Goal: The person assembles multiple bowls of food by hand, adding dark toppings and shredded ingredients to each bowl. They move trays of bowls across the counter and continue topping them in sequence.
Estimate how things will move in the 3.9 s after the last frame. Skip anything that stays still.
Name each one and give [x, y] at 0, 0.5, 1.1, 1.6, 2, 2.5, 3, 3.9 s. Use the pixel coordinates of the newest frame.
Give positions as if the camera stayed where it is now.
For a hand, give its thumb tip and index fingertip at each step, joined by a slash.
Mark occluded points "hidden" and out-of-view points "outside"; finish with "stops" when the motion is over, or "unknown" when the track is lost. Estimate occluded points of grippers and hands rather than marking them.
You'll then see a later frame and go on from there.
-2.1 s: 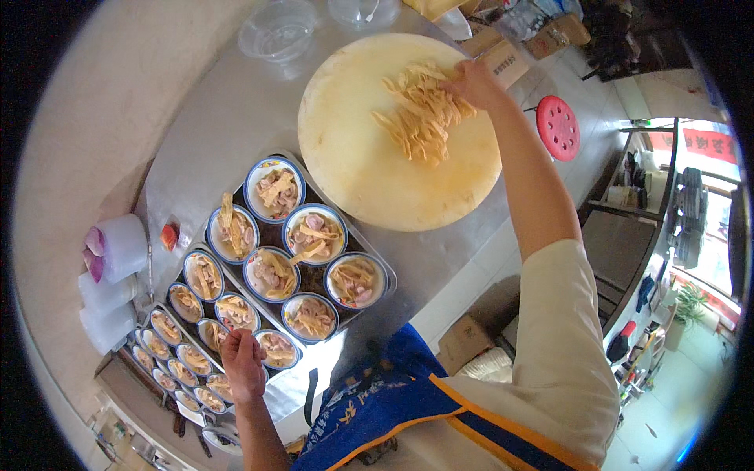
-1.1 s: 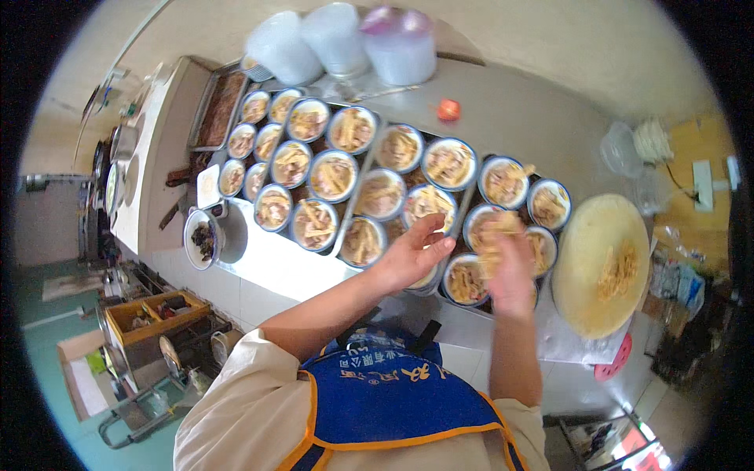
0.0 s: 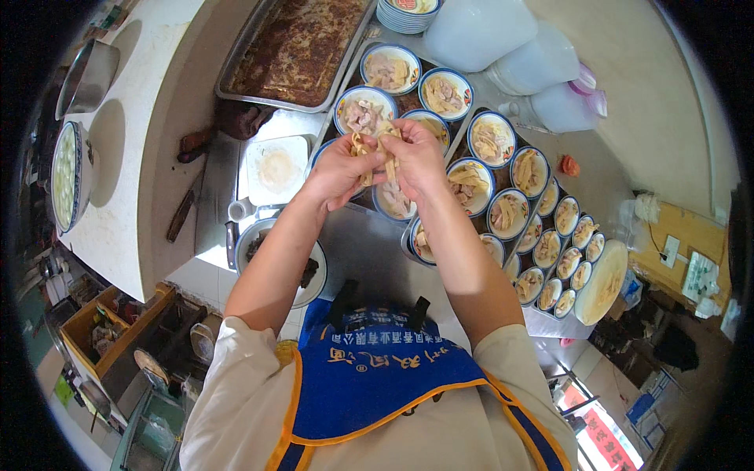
handful of yellow tofu skin strips: [375, 155] [358, 119] [331, 165] [320, 178] [299, 183] [356, 177] hidden hidden
left hand: [382, 155]/[377, 147] [358, 119]/[357, 113] [340, 175]/[339, 164] [324, 180]/[328, 172] [299, 178]/[308, 160] [349, 174]/[357, 162] [379, 176]/[380, 172] [451, 265]/[451, 258]
right hand: [383, 135]/[388, 125] [376, 114]/[379, 101] [339, 157]/[335, 155] [328, 167]/[329, 158] [351, 165]/[357, 145] [365, 186]/[367, 170] [430, 213]/[428, 199] [601, 294]/[602, 300]

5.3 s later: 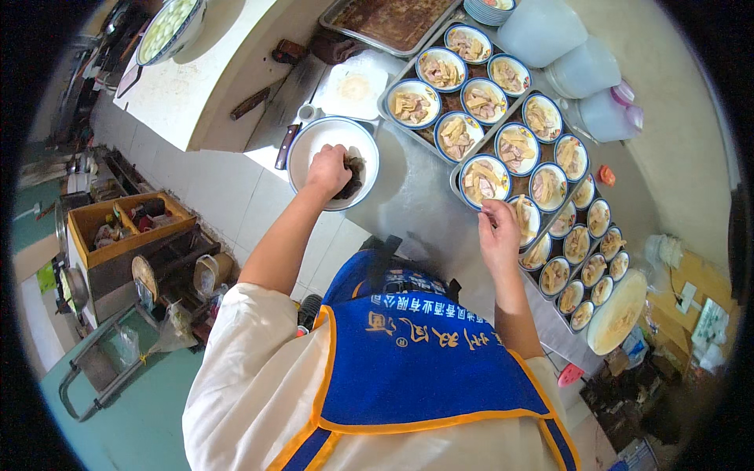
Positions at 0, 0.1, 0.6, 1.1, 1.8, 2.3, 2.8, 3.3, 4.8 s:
handful of black wood ear mushrooms: [350, 174] [344, 176] [344, 176] [339, 167] [513, 205] [612, 268] [624, 258] [618, 249] [615, 248]
left hand: [343, 168]/[341, 156] [335, 166]/[334, 156] [336, 196]/[339, 180] [326, 159]/[331, 144] [508, 187]/[505, 182] [617, 253]/[617, 252] [625, 247]/[623, 245] [618, 236]/[615, 235] [612, 236]/[609, 233]
right hand: [483, 215]/[487, 204] [477, 214]/[480, 202] [447, 217]/[449, 202] [461, 227]/[464, 213] [513, 235]/[525, 212] [608, 282]/[611, 276] [619, 261]/[616, 257] [616, 271]/[617, 268] [604, 249]/[602, 248]

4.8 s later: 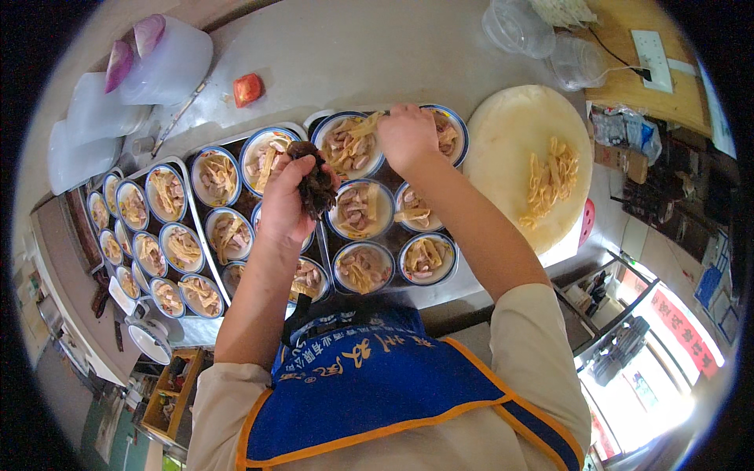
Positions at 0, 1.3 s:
handful of black wood ear mushrooms: [313, 180] [281, 188]
left hand: [309, 158]/[309, 152] [268, 165]/[277, 158]
right hand: [392, 133]/[394, 129] [375, 130]/[376, 119]

